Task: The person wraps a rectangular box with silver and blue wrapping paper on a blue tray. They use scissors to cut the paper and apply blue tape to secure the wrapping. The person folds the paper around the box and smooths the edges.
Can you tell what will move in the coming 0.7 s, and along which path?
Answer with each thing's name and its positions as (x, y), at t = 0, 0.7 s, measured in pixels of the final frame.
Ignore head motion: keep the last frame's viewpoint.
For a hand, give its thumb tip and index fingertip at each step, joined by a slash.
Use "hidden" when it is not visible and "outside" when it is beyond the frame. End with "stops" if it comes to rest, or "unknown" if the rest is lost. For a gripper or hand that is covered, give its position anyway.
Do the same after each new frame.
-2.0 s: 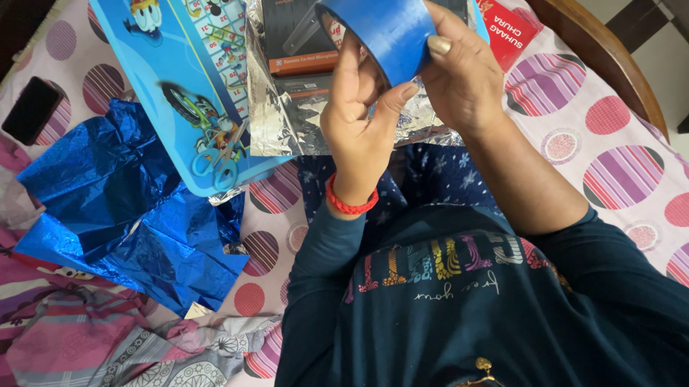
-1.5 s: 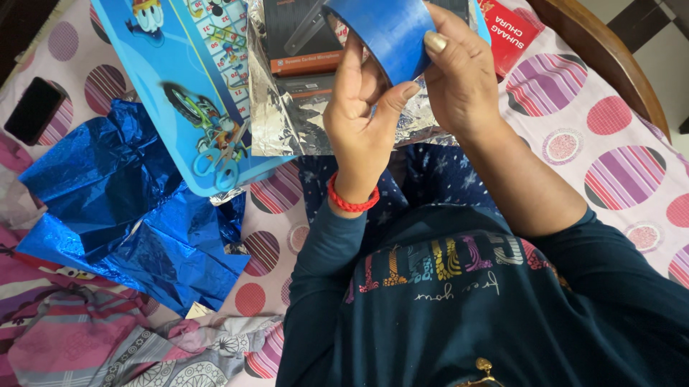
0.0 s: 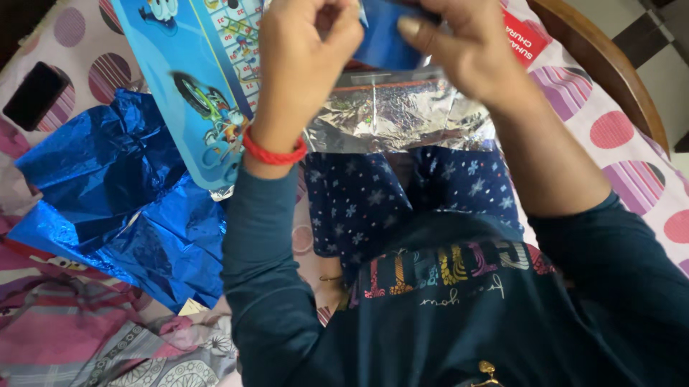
blue tape roll: (385, 34) (297, 28)
left hand: (357, 7)/(347, 8) outside

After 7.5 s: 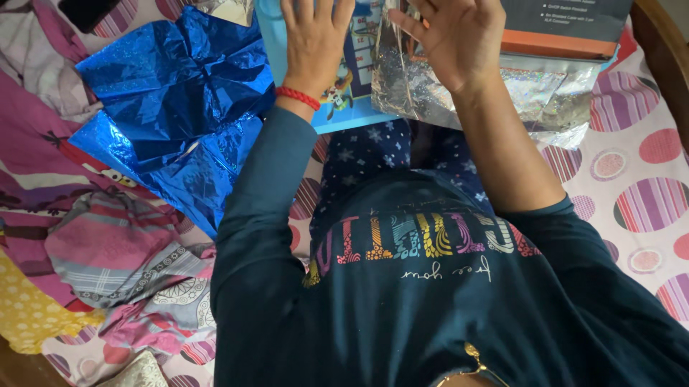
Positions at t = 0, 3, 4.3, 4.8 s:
silver and blue wrapping sheet: (517, 95) (512, 44) (484, 18) (499, 11)
left hand: (336, 17)/outside (446, 24)/(447, 9) outside (479, 48)/(503, 1)
right hand: outside (615, 44)/(600, 65) unknown

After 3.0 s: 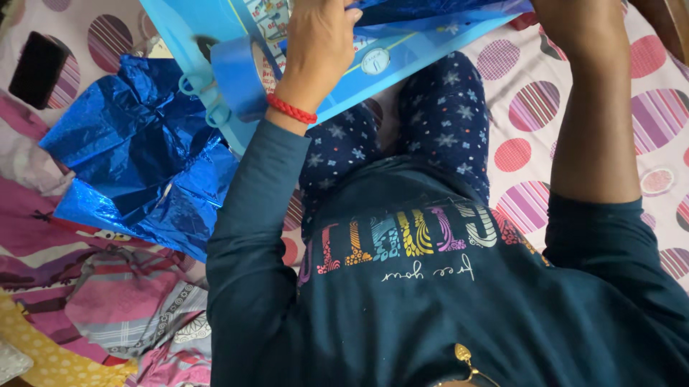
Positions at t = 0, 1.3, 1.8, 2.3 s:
silver and blue wrapping sheet: (431, 11) outside outside outside
left hand: (357, 10)/outside outside (398, 25)/outside (418, 3)/outside

